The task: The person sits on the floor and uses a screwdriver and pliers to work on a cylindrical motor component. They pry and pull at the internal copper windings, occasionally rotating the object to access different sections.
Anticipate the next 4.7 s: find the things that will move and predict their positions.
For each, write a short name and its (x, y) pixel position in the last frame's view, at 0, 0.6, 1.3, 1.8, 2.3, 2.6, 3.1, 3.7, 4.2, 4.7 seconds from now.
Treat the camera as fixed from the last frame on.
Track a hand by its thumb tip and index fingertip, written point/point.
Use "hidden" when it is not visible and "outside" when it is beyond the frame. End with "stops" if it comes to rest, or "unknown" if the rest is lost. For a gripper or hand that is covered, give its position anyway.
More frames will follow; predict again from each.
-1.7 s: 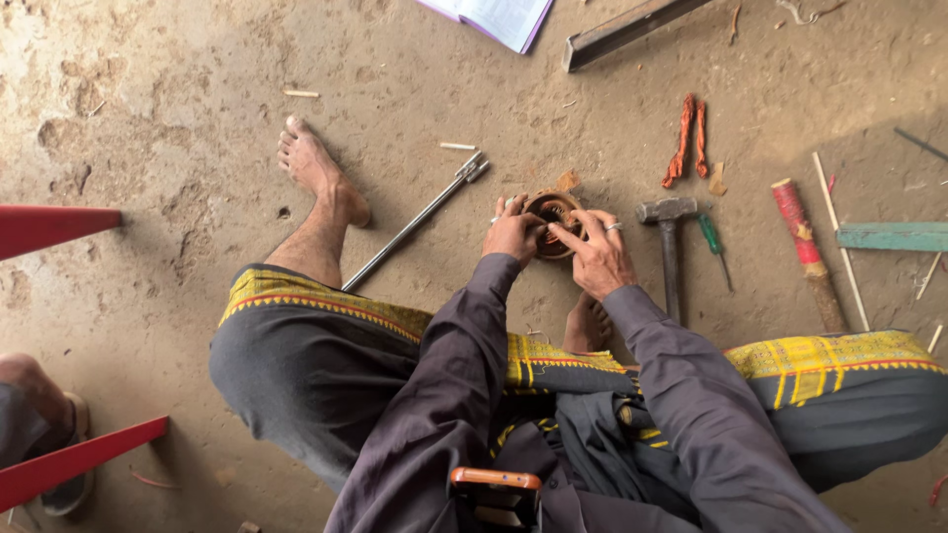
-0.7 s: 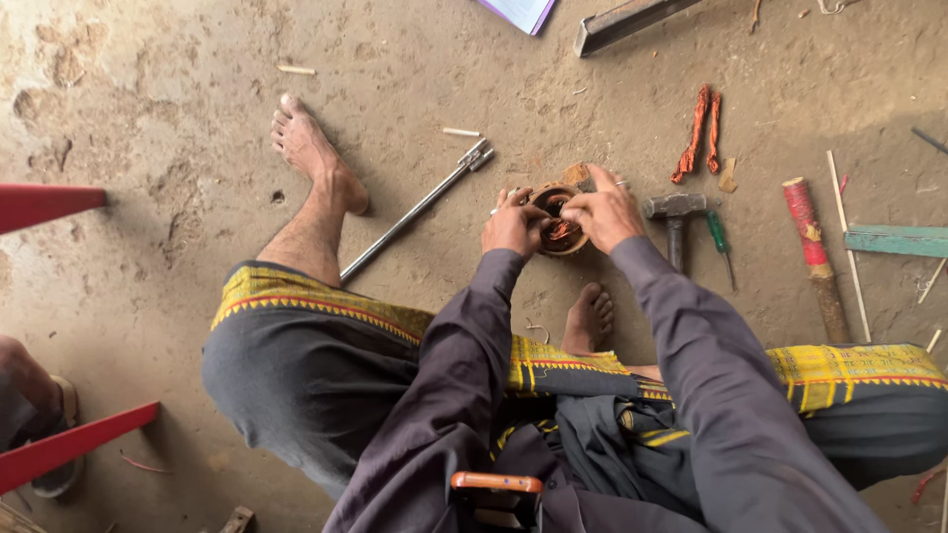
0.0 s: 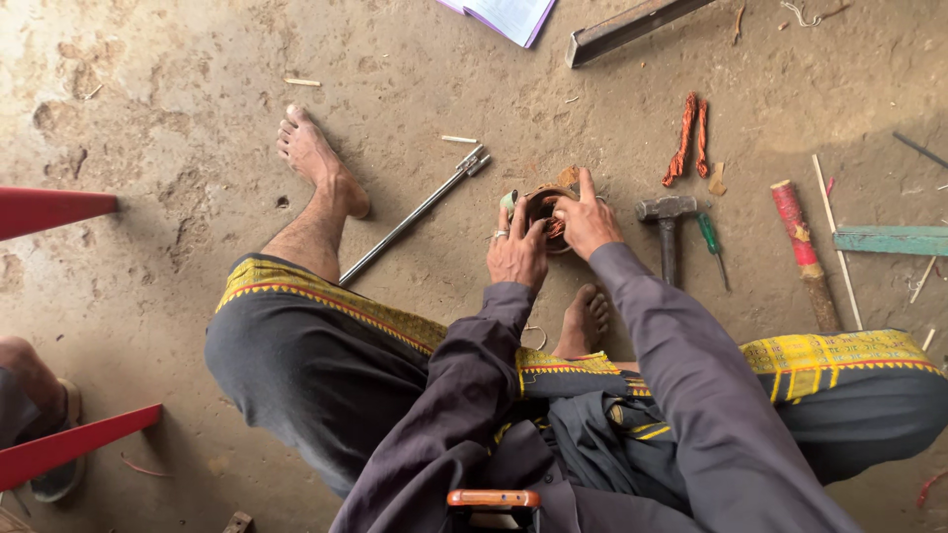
cylindrical motor stator with copper windings: (550, 221) (551, 228) (552, 238) (534, 237) (556, 224) (556, 220) (560, 221) (558, 213) (556, 209) (557, 203)
left hand: (538, 240)/(543, 220) (535, 260)/(544, 235) (545, 249)/(542, 235) (544, 248)/(542, 228) (549, 229)/(547, 219) (549, 222)/(544, 212) (546, 212)/(546, 203) (545, 195)/(545, 186) (546, 207)/(543, 201) (547, 204)/(547, 195)
right hand: (559, 218)/(555, 212) (582, 246)/(564, 225) (564, 235)/(563, 227) (549, 221)/(556, 212) (614, 163)/(615, 161) (597, 209)/(603, 184) (585, 228)/(583, 215) (586, 225)/(582, 201) (583, 241)/(564, 209) (583, 249)/(564, 209)

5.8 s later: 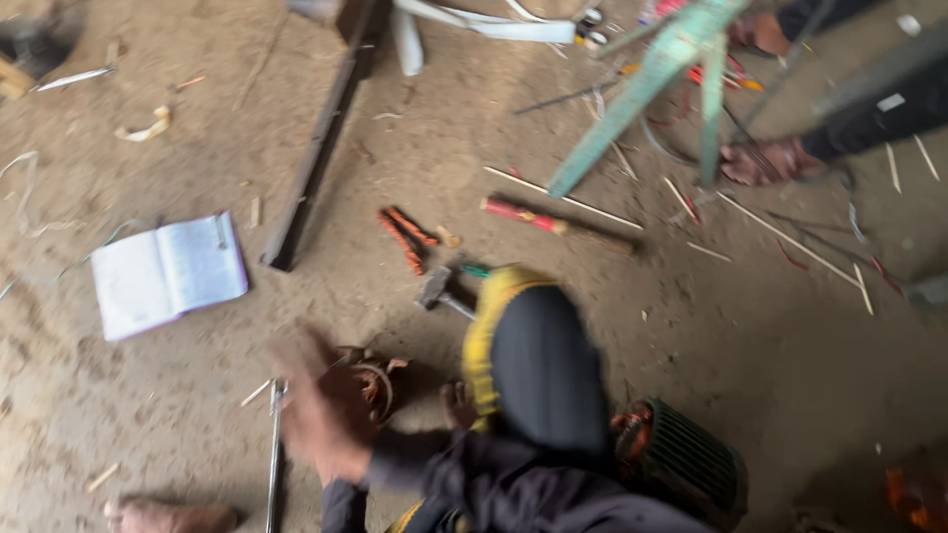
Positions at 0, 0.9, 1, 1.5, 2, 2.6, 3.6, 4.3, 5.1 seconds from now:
cylindrical motor stator with copper windings: (369, 386) (340, 383) (336, 383) (336, 375) (334, 370) (336, 368) (345, 378) (357, 368) (357, 368)
long steel socket wrench: (275, 459) (275, 459) (275, 459) (275, 459) (275, 459) (275, 459) (275, 459) (259, 483) (263, 220)
left hand: (368, 415)/(349, 385) (371, 422)/(341, 388) (362, 418)/(329, 386) (362, 402)/(321, 375) (370, 395)/(330, 365) (364, 396)/(330, 361) (360, 397)/(326, 376) (228, 483)/(237, 475) (240, 224)/(263, 220)
right hand: (304, 407)/(305, 347) outside outside (338, 339)/(340, 324) (341, 337)/(353, 334) (337, 334)/(356, 327) (357, 345)/(366, 341) (356, 328)/(362, 304) (399, 284)/(382, 285)

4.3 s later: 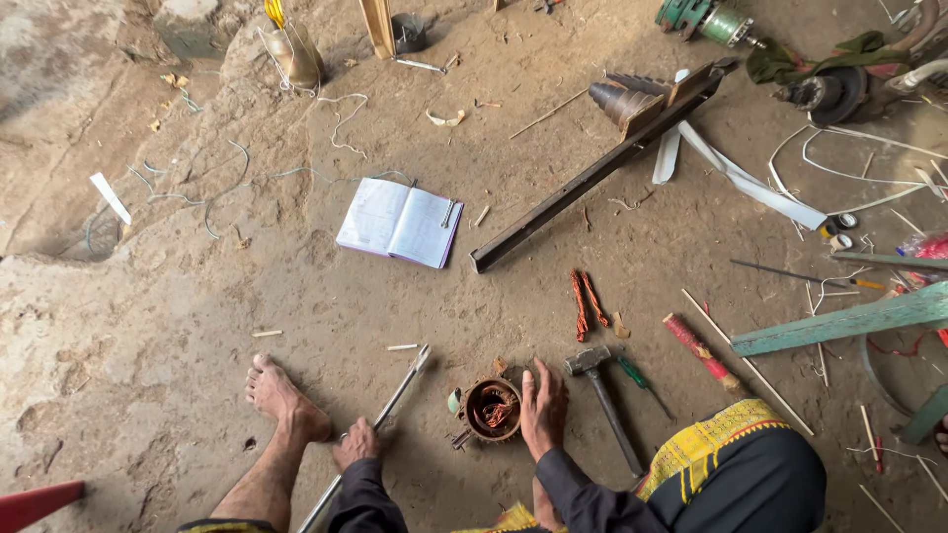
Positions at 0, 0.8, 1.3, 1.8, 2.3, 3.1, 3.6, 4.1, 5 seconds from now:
long steel socket wrench: (367, 437) (538, 260) (628, 47) (643, 9) outside hidden hidden hidden (631, 355)
orange-handled pliers: (548, 4) hidden hidden hidden hidden hidden (453, 302) stops
left hand: (354, 419)/(358, 418) (511, 255)/(522, 260) (549, 322)/(523, 279) (553, 335)/(517, 286) (539, 352)/(516, 311) (541, 390)/(518, 344) (555, 353)/(527, 301) (548, 353)/(536, 321) (403, 414)/(387, 386)
right hand: (529, 376)/(538, 361) (609, 368)/(590, 360) (678, 93)/(678, 101) (655, 34)/(663, 39) (641, 21)/(648, 23) unknown

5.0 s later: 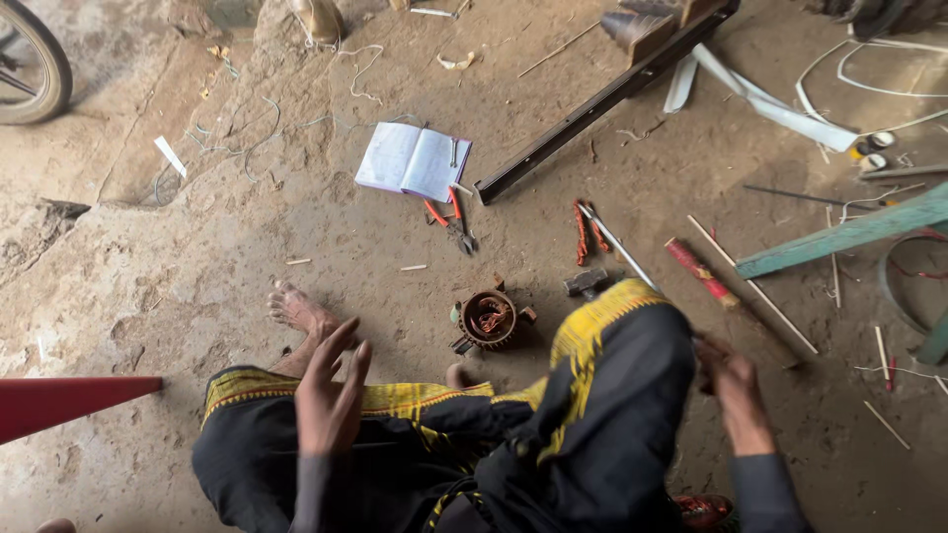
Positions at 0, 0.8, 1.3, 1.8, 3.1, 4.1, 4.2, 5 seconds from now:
orange-handled pliers: (453, 222) (453, 222) (453, 222) (436, 221) (516, 381) (515, 368) (513, 367) (496, 336)
left hand: (363, 351)/(350, 323) (398, 366)/(392, 335) (441, 386)/(428, 350) (297, 455)/(268, 442) (538, 360)/(553, 365) (484, 332)/(486, 327) (488, 332)/(488, 328) (494, 331)/(485, 323)
right hand: (703, 346)/(694, 334) (697, 418)/(708, 411) (536, 311)/(538, 302) (452, 250)/(469, 234) (586, 396)/(583, 385) (552, 403)/(541, 387) (553, 404)/(543, 387) (533, 350)/(541, 358)

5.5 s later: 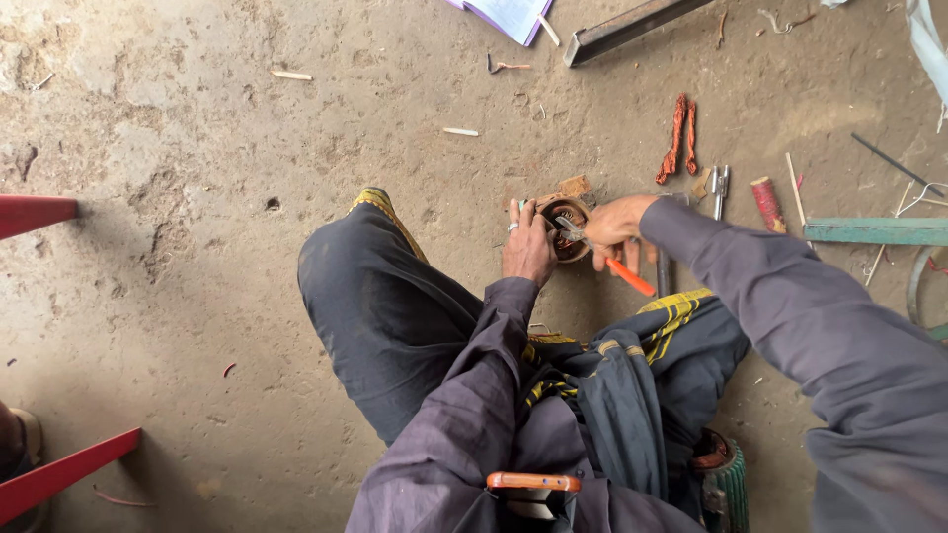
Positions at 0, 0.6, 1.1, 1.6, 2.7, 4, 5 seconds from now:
orange-handled pliers: (600, 249) (586, 273) (594, 277) (596, 284) (584, 274) (581, 257) (655, 271)
left hand: (551, 234)/(540, 223) (550, 234)/(542, 225) (553, 244)/(546, 232) (554, 255)/(553, 227) (557, 274)/(506, 216) (524, 259)/(487, 211) (544, 212)/(539, 206)
right hand: (614, 256)/(600, 267) (580, 289)/(571, 283) (569, 285)/(587, 285) (568, 287)/(587, 285) (564, 277)/(574, 296) (551, 272)/(552, 288) (577, 205)/(578, 204)

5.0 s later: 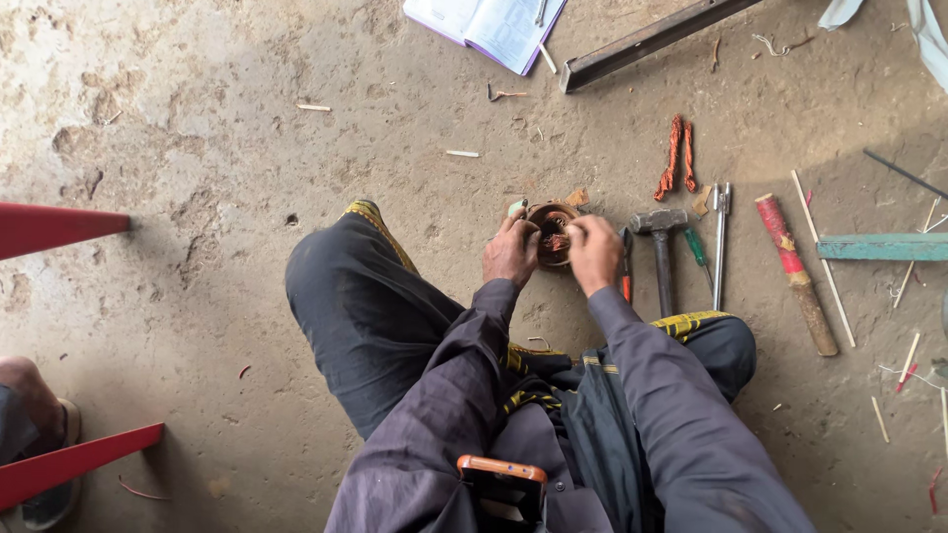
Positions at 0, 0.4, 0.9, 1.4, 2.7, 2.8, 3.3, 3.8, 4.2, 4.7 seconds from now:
left hand: (537, 235)/(533, 230) (519, 224)/(521, 213) (505, 242)/(508, 228) (509, 242)/(510, 230) (520, 241)/(519, 226) (522, 240)/(524, 225) (529, 235)/(531, 225) (542, 247)/(545, 216) (535, 237)/(543, 223) (548, 259)/(551, 240)
right hand: (570, 229)/(571, 227) (597, 232)/(599, 226) (559, 236)/(555, 229) (546, 237)/(553, 231) (556, 231)/(556, 224) (555, 239)/(554, 229) (562, 240)/(558, 233) (565, 234)/(557, 222) (565, 235)/(555, 220) (578, 235)/(582, 217)

